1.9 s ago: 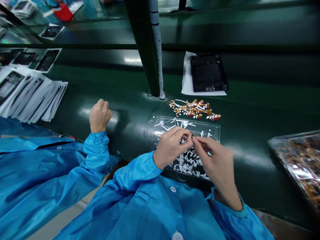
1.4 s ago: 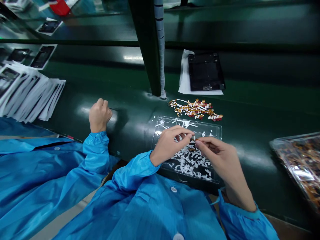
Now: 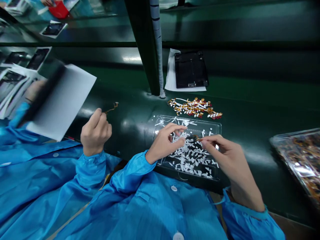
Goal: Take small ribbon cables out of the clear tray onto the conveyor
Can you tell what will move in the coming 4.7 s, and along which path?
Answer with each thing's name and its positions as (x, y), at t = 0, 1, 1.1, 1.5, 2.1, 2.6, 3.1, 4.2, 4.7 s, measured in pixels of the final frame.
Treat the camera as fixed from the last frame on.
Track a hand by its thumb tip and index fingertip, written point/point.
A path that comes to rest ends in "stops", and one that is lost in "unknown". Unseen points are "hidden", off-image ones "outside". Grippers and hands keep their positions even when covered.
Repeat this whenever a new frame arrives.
orange ribbon cable: (193, 138) (196, 142) (196, 143) (229, 137) (198, 142) (196, 143) (191, 139) (172, 128) (113, 121)
left hand: (185, 138)/(189, 131) (192, 143)/(195, 139) (191, 142)/(194, 142) (177, 140)/(177, 141) (196, 145)/(197, 143) (194, 144)/(196, 144) (188, 138)/(190, 136) (162, 127)/(164, 122) (117, 121)/(109, 115)
right hand: (201, 142)/(199, 142) (197, 148)/(193, 145) (198, 147)/(194, 145) (241, 150)/(235, 136) (206, 147)/(199, 129) (200, 144)/(201, 145) (194, 144)/(194, 145) (204, 146)/(207, 151) (194, 110)/(196, 109)

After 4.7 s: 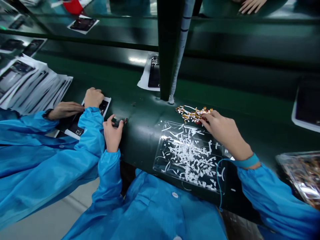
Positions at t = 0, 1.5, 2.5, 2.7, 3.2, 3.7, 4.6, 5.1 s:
orange ribbon cable: (120, 122) (132, 114) stops
orange ribbon cable: (201, 117) (213, 147) (209, 150) (214, 154) (208, 150) (208, 150) (213, 154) (220, 159)
left hand: (122, 122)/(115, 115) (208, 146)/(208, 142) (203, 145)/(211, 143) (211, 155)/(213, 152) (204, 150)/(204, 149) (195, 148)/(199, 146) (210, 155)/(211, 154) (192, 148)/(193, 151)
right hand: (202, 119)/(204, 118) (218, 151)/(216, 150) (213, 154)/(209, 152) (216, 154)/(209, 151) (211, 154)/(205, 149) (217, 153)/(213, 152) (213, 159)/(209, 158) (250, 169)/(241, 169)

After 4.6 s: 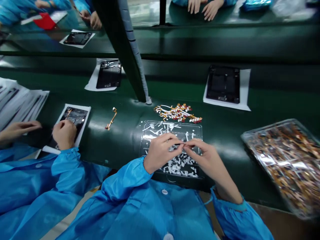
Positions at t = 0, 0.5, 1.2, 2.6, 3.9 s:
orange ribbon cable: (184, 143) (187, 146) (171, 142) (169, 137) (176, 135)
left hand: (181, 145)/(183, 144) (169, 142)/(170, 145) (174, 143)/(173, 145) (175, 137)/(171, 141) (174, 137)/(179, 139)
right hand: (184, 147)/(182, 148) (210, 149)/(205, 152) (178, 149)/(173, 137) (173, 138)/(176, 142) (180, 142)/(177, 138)

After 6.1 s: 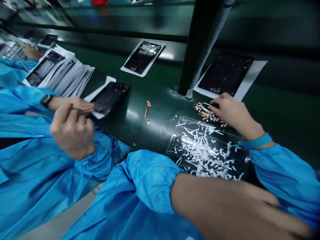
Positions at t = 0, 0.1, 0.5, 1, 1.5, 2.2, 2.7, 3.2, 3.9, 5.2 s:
orange ribbon cable: hidden hidden (220, 100) (235, 99) (263, 98) (257, 111) (255, 106) (249, 103) (242, 108) (244, 107)
right hand: (210, 107)/(209, 106) (209, 106)/(208, 106) (218, 98)/(219, 98) (240, 87)/(237, 91) (260, 97)/(261, 97) (257, 112)/(254, 112) (254, 107)/(252, 105) (256, 104)/(252, 102) (238, 116)/(238, 116) (246, 113)/(239, 112)

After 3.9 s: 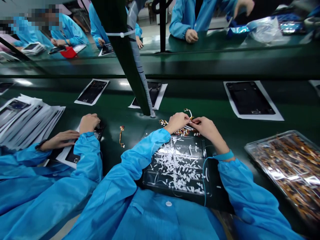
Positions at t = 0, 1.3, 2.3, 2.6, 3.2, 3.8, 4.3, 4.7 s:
orange ribbon cable: (190, 117) (189, 116) (199, 119) (199, 121) (191, 140) (182, 146) (181, 150) (184, 152)
left hand: (189, 121)/(190, 122) (188, 114)/(188, 117) (187, 113)/(187, 115) (202, 115)/(205, 119) (190, 141)/(190, 136) (181, 145)/(183, 143) (178, 149)/(182, 148) (180, 152)/(181, 148)
right hand: (191, 123)/(191, 123) (191, 120)/(188, 121) (200, 120)/(199, 121) (202, 126)/(200, 126) (193, 143)/(191, 142) (184, 149)/(182, 147) (183, 153)/(182, 151) (184, 151)/(182, 152)

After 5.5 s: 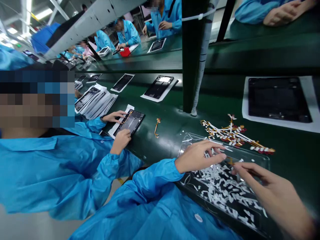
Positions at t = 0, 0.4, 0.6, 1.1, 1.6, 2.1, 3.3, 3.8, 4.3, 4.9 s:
orange ribbon cable: (229, 160) (225, 158) (225, 157) (230, 160) (232, 168) (264, 178) (237, 159) (237, 161) (233, 159) (233, 158)
left hand: (222, 155)/(222, 155) (219, 149)/(220, 153) (219, 151)/(222, 147) (229, 161)/(231, 159) (231, 169)/(230, 166) (212, 155)/(211, 157) (237, 163)/(230, 160) (235, 165)/(238, 156) (233, 157)/(228, 149) (232, 161)/(231, 154)
right hand: (235, 169)/(234, 171) (231, 173)/(228, 171) (232, 171)/(230, 171) (231, 171)/(227, 169) (233, 173)/(226, 169) (285, 191)/(269, 181) (244, 165)/(242, 164) (241, 164)/(241, 167) (240, 168)/(237, 171) (239, 163)/(239, 165)

